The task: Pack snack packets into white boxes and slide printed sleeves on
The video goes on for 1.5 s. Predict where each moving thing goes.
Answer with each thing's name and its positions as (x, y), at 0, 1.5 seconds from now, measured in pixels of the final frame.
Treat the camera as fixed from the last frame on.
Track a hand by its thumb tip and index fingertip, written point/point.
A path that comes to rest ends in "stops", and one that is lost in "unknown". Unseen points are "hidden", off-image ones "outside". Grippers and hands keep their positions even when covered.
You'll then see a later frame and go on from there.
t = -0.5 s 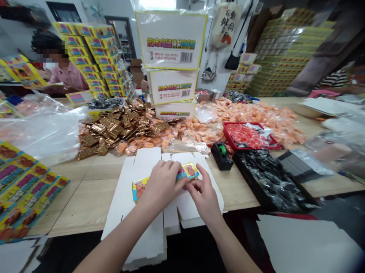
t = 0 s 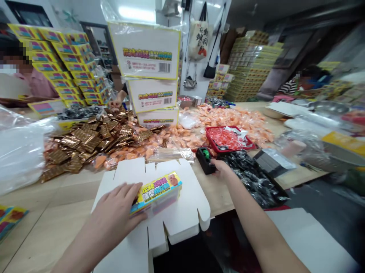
yellow printed snack box: (156, 195) (149, 197)
left hand: (146, 206)/(147, 186) (125, 213)/(132, 200)

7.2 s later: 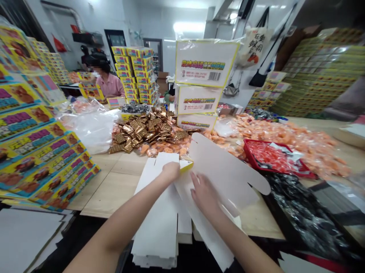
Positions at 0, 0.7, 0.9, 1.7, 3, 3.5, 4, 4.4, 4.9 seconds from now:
folding snack box, white inside and printed outside: (210, 190) (199, 201) (204, 198) (203, 189) (195, 192) (186, 192) (183, 190) (183, 192) (178, 194)
wooden sticks in clear wrapper: hidden hidden hidden hidden hidden (205, 157) (195, 187) (179, 198) (179, 198)
left hand: (178, 175)/(177, 171) (177, 220)/(188, 213) (176, 243)/(191, 213) (185, 209)/(186, 203) (190, 227)/(188, 229) (222, 217)/(203, 211) (200, 227)/(204, 226) (189, 226)/(191, 205) (189, 224)/(192, 211)
right hand: (197, 189)/(193, 176) (228, 259)/(222, 252) unknown

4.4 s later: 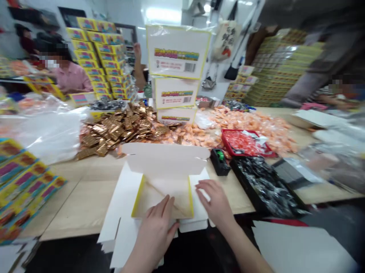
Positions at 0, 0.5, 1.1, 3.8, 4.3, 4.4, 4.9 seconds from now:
small foil tray: hidden hidden (232, 227) (152, 197) stops
gold foil packet: hidden hidden hidden (93, 161) (177, 211) (179, 226) (152, 196)
small wrapped orange candy: hidden hidden hidden (70, 181) (127, 205) (138, 202) (126, 199)
left hand: (173, 220)/(173, 199) (173, 218)/(176, 205) (207, 242)/(215, 223) (82, 167)/(84, 167) (129, 190)/(142, 184) (141, 193)/(143, 187) (127, 188)/(123, 175)
right hand: (199, 189)/(196, 188) (294, 165)/(297, 169) (253, 220)/(244, 220) (169, 198)/(163, 193) (177, 183)/(174, 188) (171, 189)/(171, 196) (158, 185)/(157, 179)

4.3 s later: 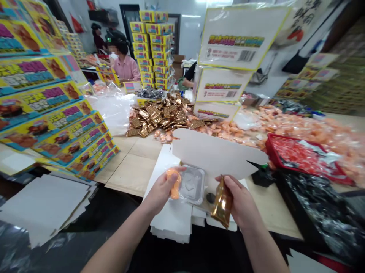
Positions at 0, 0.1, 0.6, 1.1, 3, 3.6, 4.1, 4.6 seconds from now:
small foil tray: (191, 184) (191, 184) (191, 184) (193, 183) (196, 179) (194, 181) stops
gold foil packet: (222, 203) (223, 218) (189, 182) (192, 182) stops
small wrapped orange candy: (173, 183) (183, 183) (169, 178) (193, 182) (199, 180) (195, 180) stops
larger wrapped orange candy: hidden hidden hidden hidden (253, 206) (213, 190) (216, 193) (213, 186)
left hand: (177, 170)/(184, 169) (187, 176)/(185, 172) (170, 168)/(167, 157) (192, 172)/(198, 169) (234, 198)/(232, 189) (191, 174)/(196, 169) (198, 191)/(197, 176) (196, 192)/(194, 174)
right hand: (222, 177)/(215, 181) (215, 182)/(210, 188) (196, 174)/(193, 168) (225, 193)/(221, 183) unknown

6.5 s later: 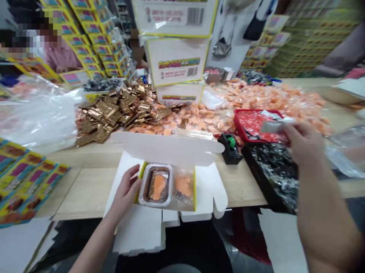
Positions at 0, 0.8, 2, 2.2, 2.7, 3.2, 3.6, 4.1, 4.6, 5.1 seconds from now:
folding snack box, white inside and printed outside: (168, 178) (164, 179) (167, 177) (167, 176) (164, 180) (166, 177) (166, 188) (159, 181) (161, 190) (161, 188)
small silver-white sachet: (274, 127) (171, 195) hidden hidden hidden hidden hidden hidden hidden hidden
left hand: (140, 180)/(139, 167) (132, 156)/(130, 149) (149, 181)/(148, 163) (149, 178)/(148, 163) (127, 167)/(134, 164) (128, 163)/(136, 150) (132, 196)/(138, 167) (125, 173)/(132, 157) (124, 204)/(127, 192) (166, 188)/(180, 168)
right hand: (283, 128)/(273, 132) (208, 160)/(213, 157) (206, 157)/(201, 150) (199, 150)/(197, 155) (192, 181)/(194, 164) (189, 180)/(193, 163) (194, 184)/(198, 168) (187, 187)/(191, 171) (195, 175)/(192, 166) (213, 166)/(214, 153)

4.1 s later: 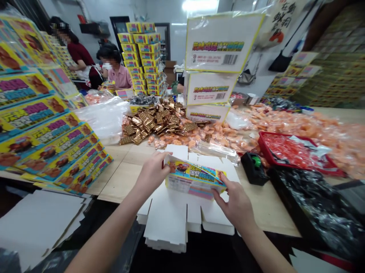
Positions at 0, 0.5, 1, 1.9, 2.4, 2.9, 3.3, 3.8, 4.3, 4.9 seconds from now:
folding snack box, white inside and printed outside: (195, 178) (196, 186) (194, 185) (197, 183) (200, 182) (201, 183) (197, 184) (203, 183) (201, 175) (201, 177)
left hand: (168, 167)/(174, 156) (165, 192)/(170, 181) (197, 187)/(211, 172) (200, 184)/(218, 175) (201, 191)/(215, 187) (203, 190)/(214, 189) (219, 182)/(209, 178) (200, 191)/(204, 179) (187, 179)/(199, 172) (186, 184)/(199, 173)
right hand: (216, 190)/(223, 175) (225, 181)/(222, 173) (240, 178)/(240, 167) (268, 176)/(263, 179) (230, 185)/(228, 173) (223, 185)/(230, 173) (226, 187)/(234, 178) (243, 179)/(231, 171) (266, 163)/(263, 166) (272, 184)/(266, 185)

